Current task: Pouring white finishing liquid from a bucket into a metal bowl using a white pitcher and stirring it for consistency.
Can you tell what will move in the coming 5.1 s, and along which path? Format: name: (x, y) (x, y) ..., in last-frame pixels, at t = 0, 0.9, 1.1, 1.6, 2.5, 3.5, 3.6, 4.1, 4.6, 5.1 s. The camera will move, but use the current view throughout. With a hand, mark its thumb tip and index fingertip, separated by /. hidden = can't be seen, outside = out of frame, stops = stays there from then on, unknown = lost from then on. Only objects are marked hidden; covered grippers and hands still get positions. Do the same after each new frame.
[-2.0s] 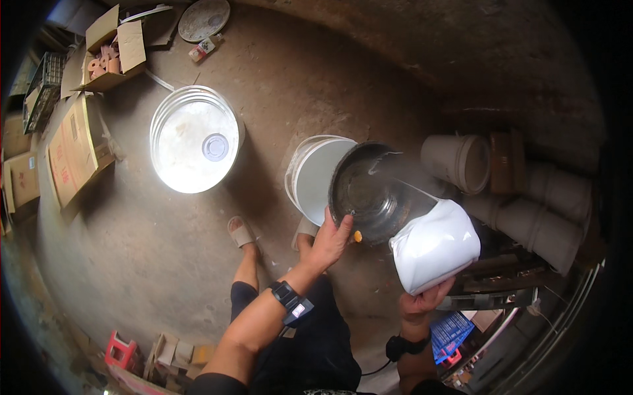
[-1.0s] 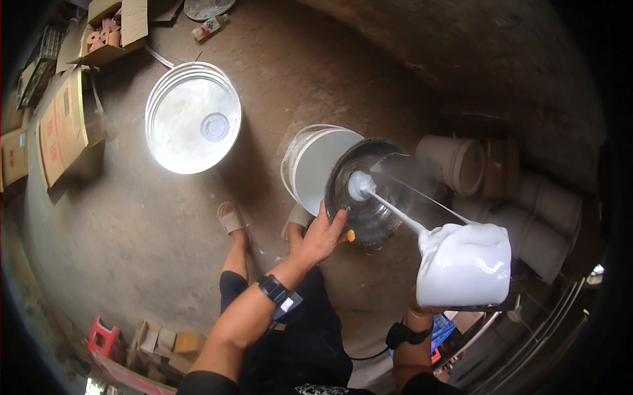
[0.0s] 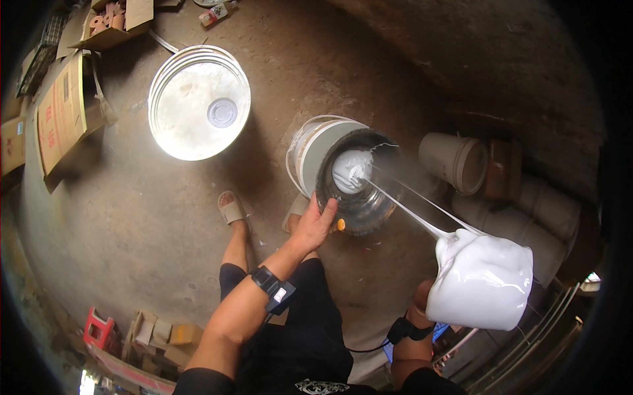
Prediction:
metal bowl: (360, 183) (350, 179) (349, 180) (349, 180) (348, 180) (352, 180) (351, 179) (351, 174) (351, 174) (343, 173)
white-coated pitcher: hidden hidden hidden hidden hidden (459, 212) (457, 214) (457, 235) (449, 215) (403, 182)
left hand: (335, 201)/(331, 184) (324, 199)/(324, 185) (323, 199)/(323, 184) (325, 198)/(324, 185) (323, 199)/(323, 185) (331, 199)/(322, 179) (331, 200)/(320, 179) (328, 196)/(321, 176) (328, 195)/(323, 178) (320, 192)/(320, 182)

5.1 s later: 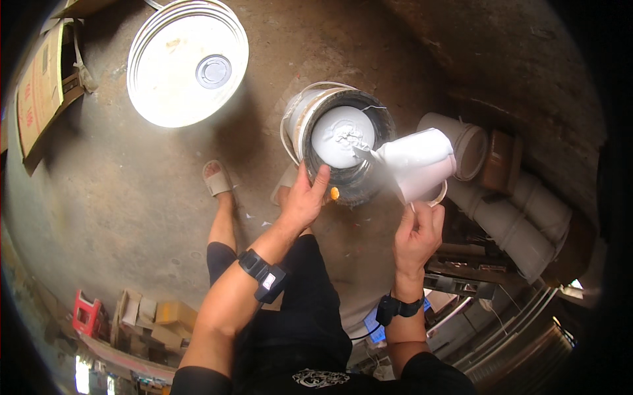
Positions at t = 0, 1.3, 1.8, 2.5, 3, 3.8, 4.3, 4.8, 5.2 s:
metal bowl: (349, 148) (343, 145) (341, 151) (296, 172) (271, 190) (276, 189) (274, 177) (304, 155) (317, 147)
white-coated pitcher: (417, 165) (424, 183) (431, 191) (342, 130) (312, 115) (301, 129) (315, 103) (394, 134) (417, 207)
left hand: (323, 167)/(321, 155) (319, 166)/(316, 155) (315, 171)/(312, 155) (259, 181)/(264, 178) (235, 199)/(234, 193) (239, 201)/(239, 192) (239, 192)/(240, 185) (270, 167)/(272, 176) (284, 158)/(289, 155)
right hand: (411, 207)/(415, 204) (424, 225)/(425, 223) (434, 239)/(433, 222) (357, 145)/(352, 149) (320, 126)/(321, 125) (304, 141)/(305, 144) (319, 113)/(319, 123) (397, 161)/(391, 172) (412, 258)/(412, 255)

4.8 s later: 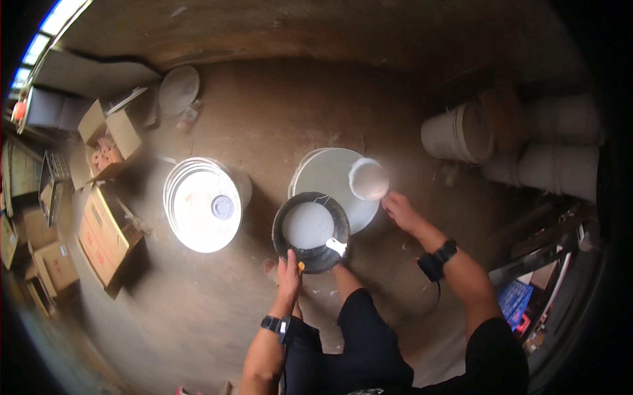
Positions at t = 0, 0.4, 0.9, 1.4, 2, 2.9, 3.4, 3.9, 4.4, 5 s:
metal bowl: (311, 232) (314, 224) (306, 231) (297, 245) (282, 264) (268, 282) (276, 273) (271, 288) (269, 294) (270, 293)
white-coated pitcher: (369, 179) (366, 243) (371, 308) (351, 363) outside outside outside outside outside outside
left hand: (288, 251)/(295, 257) (293, 242)/(301, 237) (287, 248)/(295, 240) (273, 262)/(286, 249) (250, 278)/(270, 262) (237, 294)/(260, 282) (241, 287)/(261, 273) (237, 297)/(260, 293) (236, 302)/(259, 301) (236, 300)/(260, 301)
right hand: (383, 199)/(385, 209) (383, 282)/(388, 278) (383, 351)/(381, 347) (368, 384)/(363, 387) outside outside outside outside outside outside

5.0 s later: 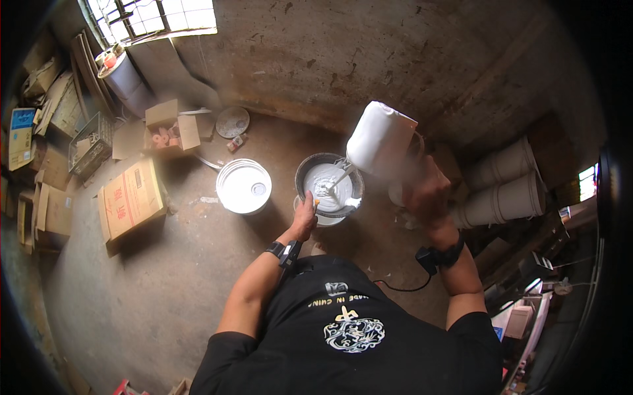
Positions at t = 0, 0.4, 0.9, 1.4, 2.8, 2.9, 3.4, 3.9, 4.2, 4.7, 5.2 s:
white-coated pitcher: (383, 140) (384, 139) (384, 139) (386, 141) (386, 141) (383, 142) (382, 146) (376, 152) (372, 155) (356, 165) (348, 166)
right hand: (406, 172)/(406, 167) (407, 174)/(405, 164) (407, 173)/(406, 166) (409, 174)/(408, 168) (409, 171)/(407, 165) (408, 172)/(406, 166) (406, 177)/(403, 169) (402, 181)/(398, 171) (398, 183)/(399, 181) (382, 188)/(382, 185) (375, 189)/(375, 187)

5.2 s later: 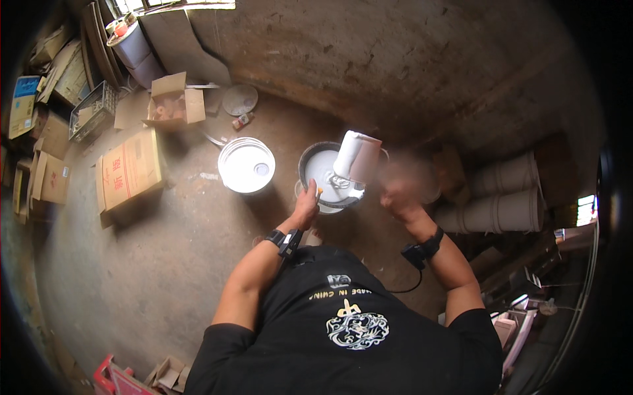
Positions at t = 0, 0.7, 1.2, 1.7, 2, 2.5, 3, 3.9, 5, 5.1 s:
metal bowl: (331, 175) (330, 174) (327, 173) (327, 172) (326, 170) (327, 172) (311, 188) (290, 193) (273, 238) (271, 242)
white-coated pitcher: (358, 157) (359, 160) (366, 168) (376, 173) (389, 174) (380, 149) (363, 165) (347, 203) (349, 194) (349, 194)
white bucket lid with grey spout cap: (246, 166) (246, 166) (246, 166) (246, 166) (246, 166) (246, 166) (246, 166) (246, 166) (246, 166) (276, 178)
left hand: (312, 177)/(319, 189) (310, 176)/(318, 189) (309, 175)/(318, 187) (308, 174)/(317, 186) (307, 175)/(315, 185) (308, 177)/(317, 188) (288, 199)/(297, 209) (278, 193)/(285, 204) (268, 245)/(275, 248) (269, 250)/(273, 253)
right hand: (382, 183)/(383, 181) (379, 181)/(381, 180) (383, 189)/(387, 187) (390, 194)/(394, 192) (403, 186)/(405, 184) (396, 164)/(397, 174) (376, 176)/(374, 182) (350, 217)/(349, 215) (291, 198)/(289, 199) (292, 197)/(291, 199)

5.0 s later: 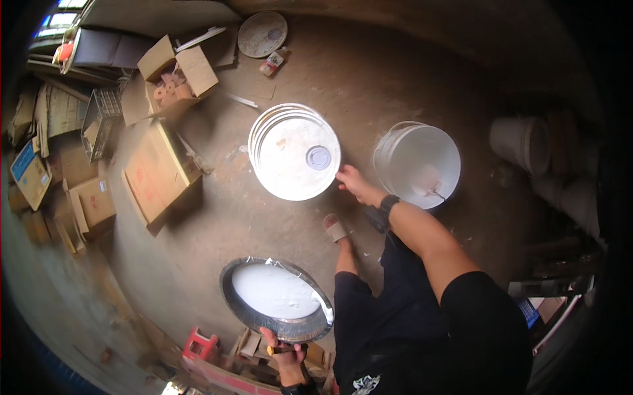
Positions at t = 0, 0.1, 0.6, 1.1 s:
metal bowl: (277, 300) (278, 300) (266, 289) (285, 272)
white bucket lid with grey spout cap: (295, 152) (306, 146) (416, 154) (425, 169)
left hand: (259, 330)/(281, 311) (264, 329)/(282, 311) (252, 317)/(270, 301) (257, 305)/(283, 288)
right hand: (336, 173)/(335, 170) (341, 164)/(341, 163) (427, 195)/(425, 190) (428, 207)/(430, 210)

